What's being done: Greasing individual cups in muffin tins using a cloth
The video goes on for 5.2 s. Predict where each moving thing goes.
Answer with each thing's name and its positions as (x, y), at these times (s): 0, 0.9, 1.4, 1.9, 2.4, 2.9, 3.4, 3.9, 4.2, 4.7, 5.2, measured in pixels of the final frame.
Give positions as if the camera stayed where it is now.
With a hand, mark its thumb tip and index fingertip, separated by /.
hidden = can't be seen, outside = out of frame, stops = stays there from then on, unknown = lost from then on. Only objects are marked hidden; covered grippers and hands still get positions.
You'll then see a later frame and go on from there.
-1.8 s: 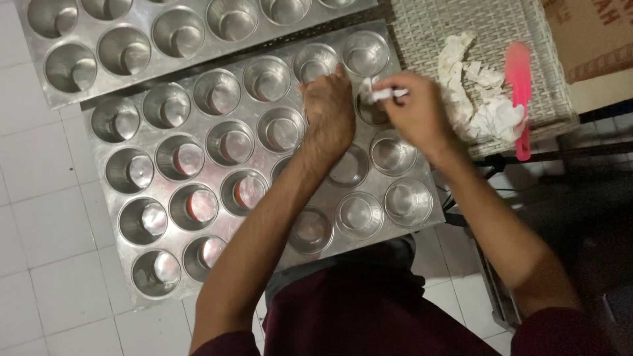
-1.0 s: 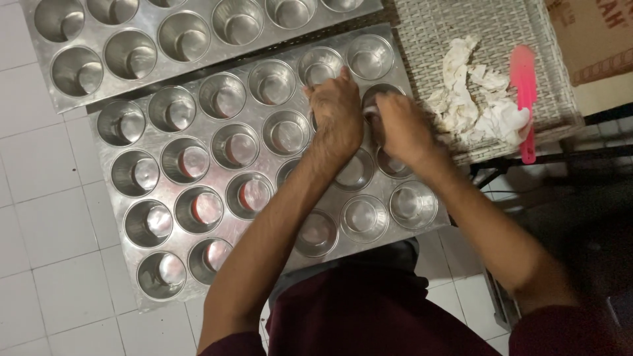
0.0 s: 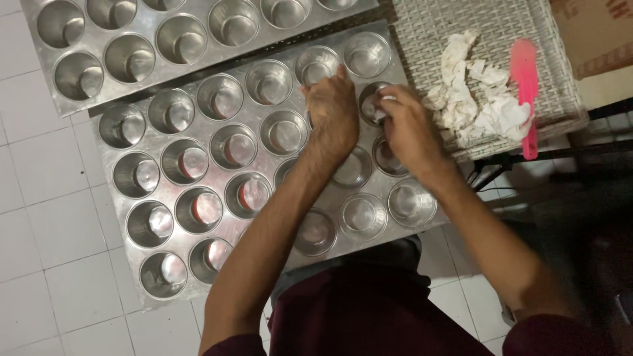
crumpled white cloth: (384, 101) (379, 91) (370, 111) (380, 111) (399, 158) (389, 151) (389, 165) (393, 157) (391, 145) (412, 156) (409, 157)
left hand: (335, 117)/(339, 65) (341, 106)/(339, 60) (364, 130)/(342, 64) (336, 96)/(344, 70) (350, 157)/(356, 126) (387, 203)/(359, 141) stops
right hand: (392, 119)/(371, 100) (384, 99)/(388, 91) (366, 119)/(359, 115) (371, 127)/(366, 123) (400, 166)/(393, 147) (403, 154)/(397, 138) (389, 168)/(378, 161) (400, 168)/(383, 161) (413, 154)/(400, 138) (421, 151)/(412, 146) (413, 165)/(413, 151)

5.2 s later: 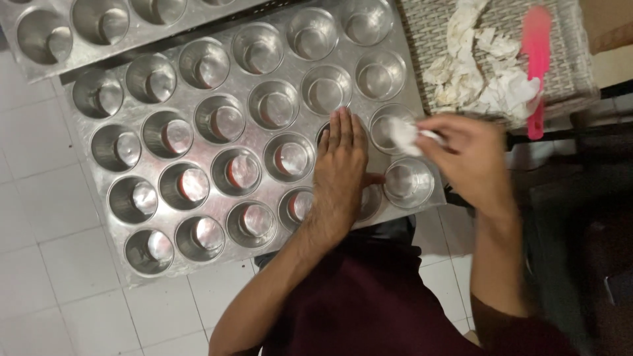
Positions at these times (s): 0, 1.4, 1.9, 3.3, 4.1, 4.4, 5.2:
crumpled white cloth: (408, 135) (394, 193) (396, 196) (353, 203) (336, 141) (311, 148) (342, 149)
left hand: (383, 185)/(354, 118) (336, 202)/(305, 139) (327, 212)/(301, 137) (304, 198)/(288, 133) stops
right hand: (412, 144)/(413, 129) (400, 196)/(394, 183) (404, 205)/(397, 193) (362, 213)/(349, 208) (342, 166)/(336, 151) (330, 152)/(328, 140) (341, 158)/(329, 142)

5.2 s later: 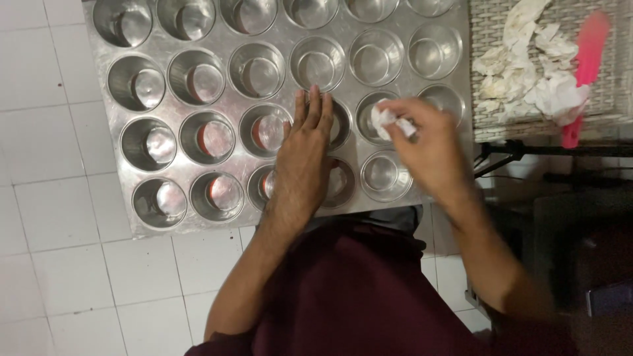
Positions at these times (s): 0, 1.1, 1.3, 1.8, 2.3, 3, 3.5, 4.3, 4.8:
crumpled white cloth: (388, 121) (364, 72) (344, 97) (357, 70) (361, 69) (361, 62) (357, 1) (358, 3) outside
left hand: (330, 167)/(328, 97) (328, 170)/(325, 98) (331, 169)/(327, 97) (334, 173)/(331, 82) (335, 173)/(330, 83) (334, 172)/(329, 84) (341, 62)/(292, 12) (355, 74)/(294, 13) (357, 73)/(293, 12)
right hand: (385, 131)/(377, 111) (371, 104)/(353, 83) (356, 105)/(342, 96) (364, 74)/(351, 69) (369, 74)/(361, 73) (368, 69)/(364, 57) (382, 11)/outside (374, 5)/(373, 8) outside

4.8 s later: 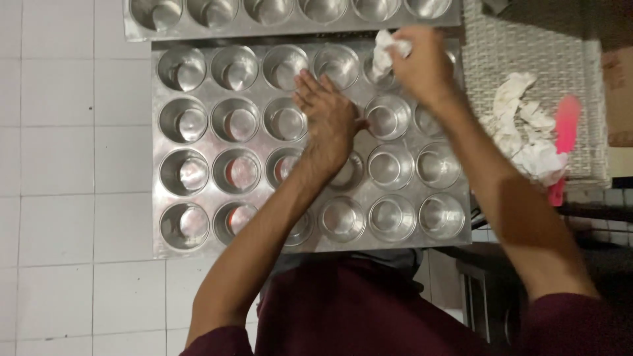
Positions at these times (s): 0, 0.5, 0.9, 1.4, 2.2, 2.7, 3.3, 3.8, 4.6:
crumpled white cloth: (387, 51) (387, 61) (335, 72) (321, 70) (334, 41) (333, 123) (327, 124) (340, 170) (339, 165)
left hand: (371, 126)/(322, 74) (370, 124)/(319, 71) (325, 111)/(306, 88) (314, 106)/(304, 84) (327, 108)/(304, 77) (321, 162)/(294, 103) (321, 163)/(293, 95) stops
right hand: (384, 50)/(391, 37) (383, 69)/(378, 57) (341, 82)/(335, 67) (321, 78)/(316, 75) (336, 38)/(336, 36) (327, 134)/(330, 134) (325, 125)/(319, 120) (342, 180)/(333, 168) (341, 173)/(320, 170)

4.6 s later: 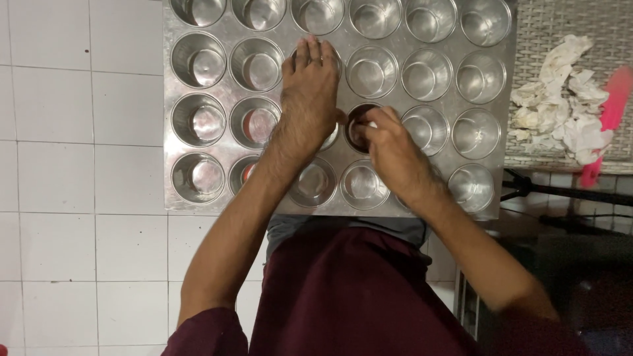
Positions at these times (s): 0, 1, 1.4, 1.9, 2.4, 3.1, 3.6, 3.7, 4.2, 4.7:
crumpled white cloth: (370, 126) (375, 125) (378, 137) (382, 143) (373, 127) (359, 143) (368, 180) (360, 188) (353, 214) (346, 209)
left hand: (345, 125)/(323, 42) (345, 124)/(324, 40) (348, 125)/(324, 40) (344, 123)/(323, 42) (317, 164)/(318, 135) (313, 160)/(317, 154) (316, 164)/(319, 153) stops
right hand: (372, 135)/(349, 129) (358, 128)/(353, 118) (373, 144)/(354, 143) (365, 155)/(358, 147) (378, 142)/(371, 123) (355, 147)/(349, 137) (365, 195)/(360, 186) (356, 206)/(352, 196) (342, 223)/(342, 213) (351, 222)/(349, 206)

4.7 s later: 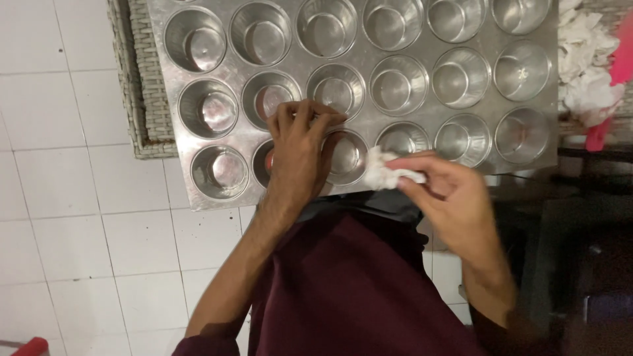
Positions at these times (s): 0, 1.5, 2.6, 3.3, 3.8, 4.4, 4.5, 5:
crumpled white cloth: (386, 172) (392, 167) (406, 130) (396, 151) (365, 158) (317, 172) (319, 171) (322, 171)
left hand: (340, 138)/(343, 122) (334, 130)/(338, 116) (338, 136)/(337, 122) (340, 135)/(338, 122) (339, 135)/(340, 109) (307, 212)/(282, 119) (307, 212)/(282, 120) (311, 207)/(278, 121)
right hand: (395, 185)/(389, 168) (402, 165)/(392, 148) (425, 133)/(436, 110) (407, 170)/(398, 161) (386, 174)/(371, 148) (340, 175)/(317, 173) (341, 172)/(321, 165) (338, 186)/(320, 165)

